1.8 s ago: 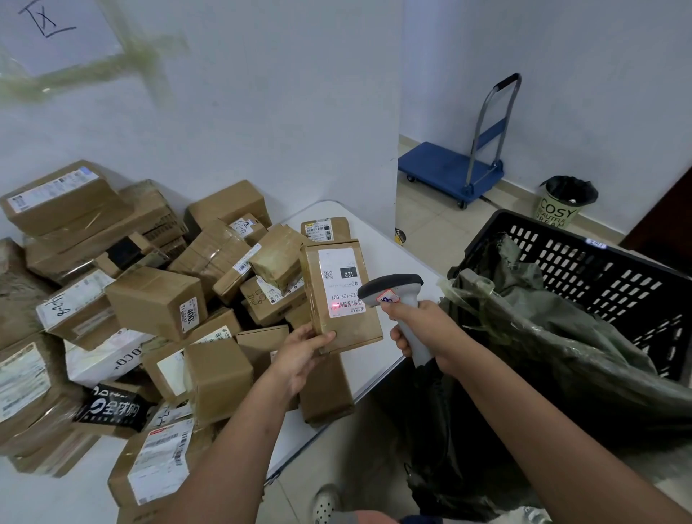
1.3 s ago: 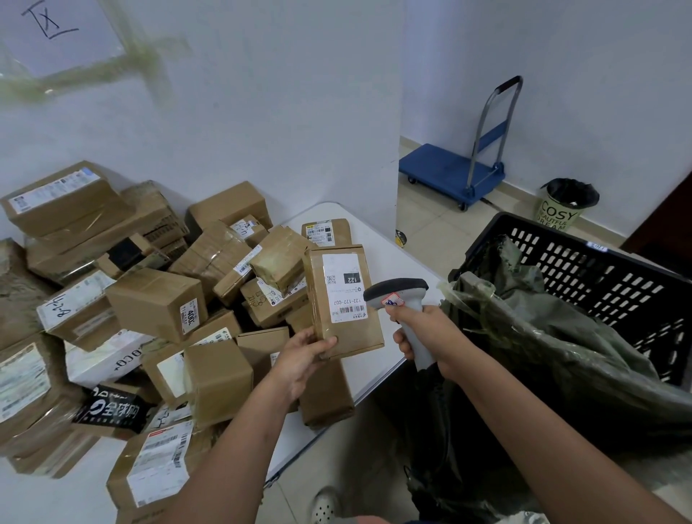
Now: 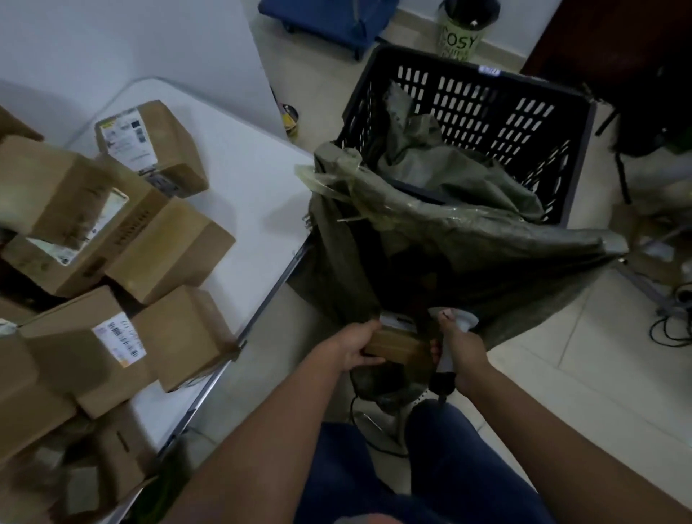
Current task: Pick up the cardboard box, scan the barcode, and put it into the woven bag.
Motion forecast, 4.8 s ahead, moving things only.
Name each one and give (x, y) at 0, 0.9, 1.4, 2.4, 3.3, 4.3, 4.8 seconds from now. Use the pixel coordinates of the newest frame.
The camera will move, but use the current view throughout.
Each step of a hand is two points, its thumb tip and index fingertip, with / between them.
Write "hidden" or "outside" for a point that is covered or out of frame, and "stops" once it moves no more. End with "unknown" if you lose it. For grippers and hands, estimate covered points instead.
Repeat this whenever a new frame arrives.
handheld barcode scanner: (450, 337) (426, 310) (280, 286) (236, 301) (236, 247) (189, 245) (193, 242)
cardboard box with 010 label: (186, 337) (186, 337) (170, 328) (173, 329) (151, 290) (131, 242) (125, 238)
left hand: (383, 323)/(386, 331) (371, 302)/(369, 297) (213, 325)/(218, 303) (101, 352)/(146, 330) (75, 321)/(138, 306) (61, 269)/(118, 269) (57, 262)/(112, 261)
right hand: (444, 309)/(435, 322) (415, 293)/(412, 311) (259, 284)/(268, 303) (204, 292)/(223, 301) (205, 248)/(216, 259) (146, 254)/(178, 271) (148, 250)/(179, 270)

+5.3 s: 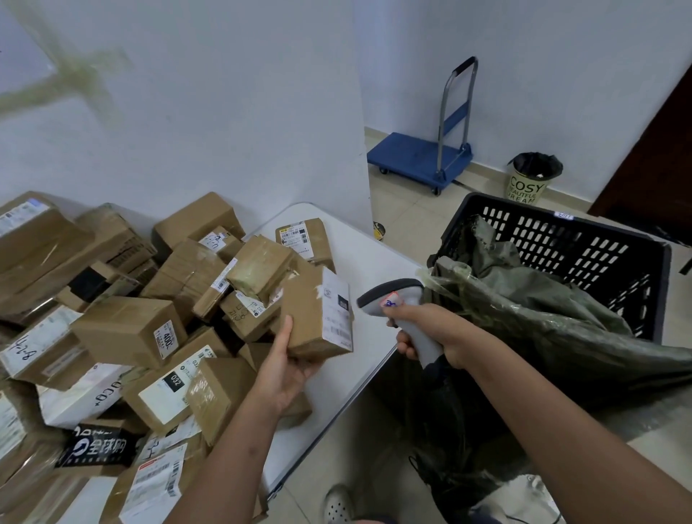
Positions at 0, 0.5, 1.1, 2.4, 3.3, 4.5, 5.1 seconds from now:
handheld barcode scanner: (402, 311) (529, 394) (580, 412) (347, 344) (354, 315) (352, 306) (349, 310)
cardboard box with 010 label: (318, 313) (437, 423) (516, 385) hidden hidden hidden hidden
small taped cardboard box: (220, 395) (220, 395) hidden (220, 383) (300, 337) (281, 313) (290, 315)
left hand: (296, 319)/(311, 324) (422, 400)/(427, 422) (504, 386)/(503, 395) (243, 369)/(211, 353) (284, 334)/(289, 326) (281, 328)/(276, 320) (292, 329)/(279, 325)
right hand: (381, 309)/(388, 325) (509, 378)/(513, 398) (561, 394)/(564, 413) (329, 341)/(341, 357) (339, 314)/(344, 309) (335, 309)/(340, 319) (333, 319)/(344, 326)

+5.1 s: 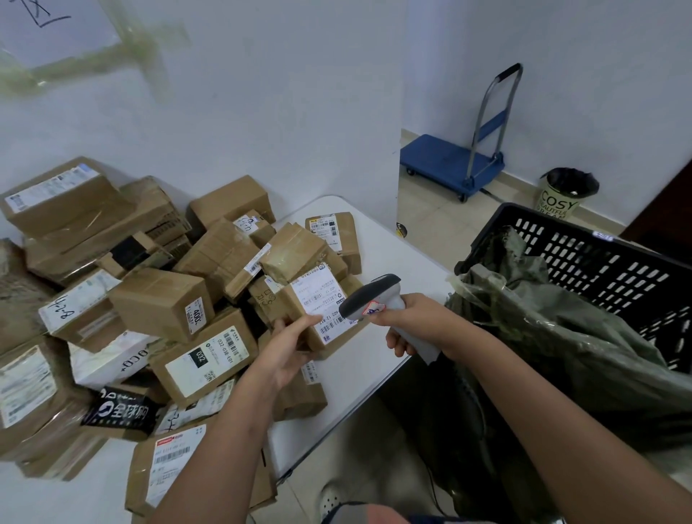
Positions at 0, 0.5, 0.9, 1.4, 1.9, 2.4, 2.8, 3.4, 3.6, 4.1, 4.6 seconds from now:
handheld barcode scanner: (385, 307) (387, 304) (390, 299) (411, 299) (540, 431) (595, 459) (591, 449) (414, 352) (351, 343) (305, 364) (290, 368)
small taped cardboard box: (319, 306) (320, 302) (322, 300) (329, 305) (453, 393) (538, 421) hidden hidden hidden hidden hidden
cardboard box with red-marked label: (168, 468) (168, 468) (168, 468) (168, 468) (168, 468) (168, 468) (168, 468) (168, 468) (168, 468) (192, 463) (220, 392)
left hand: (321, 319)/(306, 314) (320, 310)/(310, 308) (321, 307)/(311, 307) (327, 312)/(315, 309) (441, 375)/(444, 389) (522, 391)/(526, 417) (503, 405)/(490, 412) (366, 363)/(371, 357) (275, 358)/(276, 344) (235, 438)/(187, 397) (243, 377)/(197, 343)
right hand: (369, 314)/(378, 322) (372, 312)/(379, 320) (376, 307)/(385, 316) (394, 301)/(400, 313) (521, 408)/(515, 426) (582, 435)/(577, 453) (579, 425)/(577, 440) (399, 348)/(400, 361) (335, 341)/(340, 355) (289, 365)/(295, 381) (269, 369)/(272, 380)

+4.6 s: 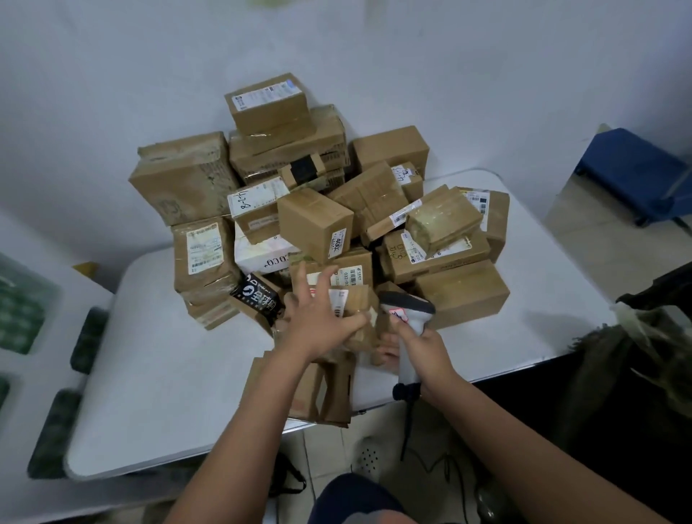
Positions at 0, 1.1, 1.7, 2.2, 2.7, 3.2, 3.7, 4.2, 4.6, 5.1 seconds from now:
handheld barcode scanner: (409, 324) (568, 308) (562, 308) (602, 330) outside outside (562, 393) (450, 328) (435, 293) (405, 253)
cardboard box with red-marked label: (341, 317) (469, 289) (476, 291) (498, 308) (584, 484) (648, 478) hidden hidden hidden hidden
left hand: (370, 313)/(339, 267) (457, 306)/(442, 252) (467, 306)/(449, 252) (482, 318)/(468, 266) (580, 453)/(543, 414) (632, 477)/(596, 439) (480, 383)/(482, 367) (323, 303)/(290, 280) (339, 246)/(294, 207) (327, 236)/(301, 198)
right hand: (390, 317)/(388, 328) (547, 295)/(538, 314) (540, 297)/(536, 317) (581, 315)/(573, 334) outside outside (544, 380)/(535, 396) (434, 319)/(431, 342) (418, 288)/(416, 308) (390, 252)/(387, 267)

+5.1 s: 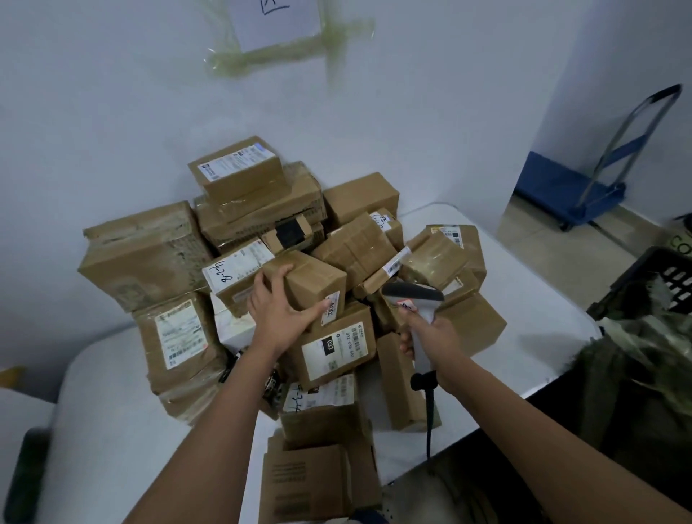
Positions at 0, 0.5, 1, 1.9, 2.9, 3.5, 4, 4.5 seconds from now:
handheld barcode scanner: (417, 309) (406, 287) (434, 282) (483, 297) (510, 286) (515, 290) (514, 290) (576, 334)
cardboard box with 400 sticker: (306, 286) (351, 301) (359, 288) (404, 320) (412, 301) (419, 305) (418, 305) (461, 330)
left hand: (330, 302)/(293, 265) (341, 322)/(331, 283) (339, 300)/(341, 289) (409, 329)/(383, 297) (405, 309)/(389, 286) (411, 310)/(396, 283) (412, 308)/(397, 282) (445, 325)/(436, 310)
right hand: (401, 310)/(401, 326) (388, 283)/(392, 288) (415, 279)/(412, 281) (463, 295)/(462, 294) (487, 288)/(494, 305) (488, 294)/(503, 315) (487, 295)/(502, 316) (548, 327)/(547, 341)

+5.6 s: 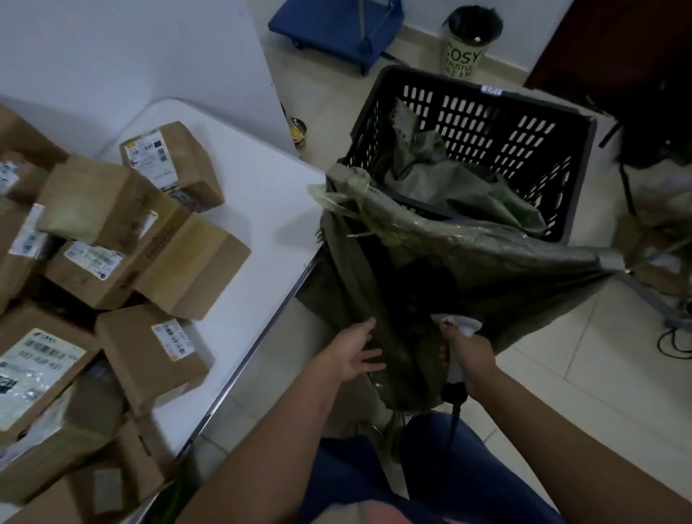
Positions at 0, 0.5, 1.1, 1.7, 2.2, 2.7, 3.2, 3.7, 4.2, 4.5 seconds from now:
handheld barcode scanner: (456, 340) (277, 299) (202, 310) (118, 351) (113, 354) (166, 321) (361, 316) (492, 345) (455, 329) (351, 290)
cardboard box with small barcode sticker: (151, 357) (151, 357) (124, 372) (71, 373) (74, 374) (80, 390) (243, 375) (418, 324) hidden hidden
left hand: (377, 320)/(376, 326) (187, 340)/(182, 321) (99, 364)/(88, 343) (38, 344)/(41, 337) (34, 344)/(41, 337) (40, 358)/(50, 352) (209, 352)/(218, 345) (386, 315)/(393, 324) (355, 323)/(359, 321) (263, 319)/(271, 315)
right hand: (444, 324)/(445, 338) (259, 305)/(265, 321) (183, 318)/(194, 332) (113, 369)/(131, 375) (106, 373)/(119, 378) (147, 335)/(169, 344) (342, 308)/(346, 324) (476, 324)/(475, 345) (440, 319)/(439, 331) (332, 285)/(335, 299)

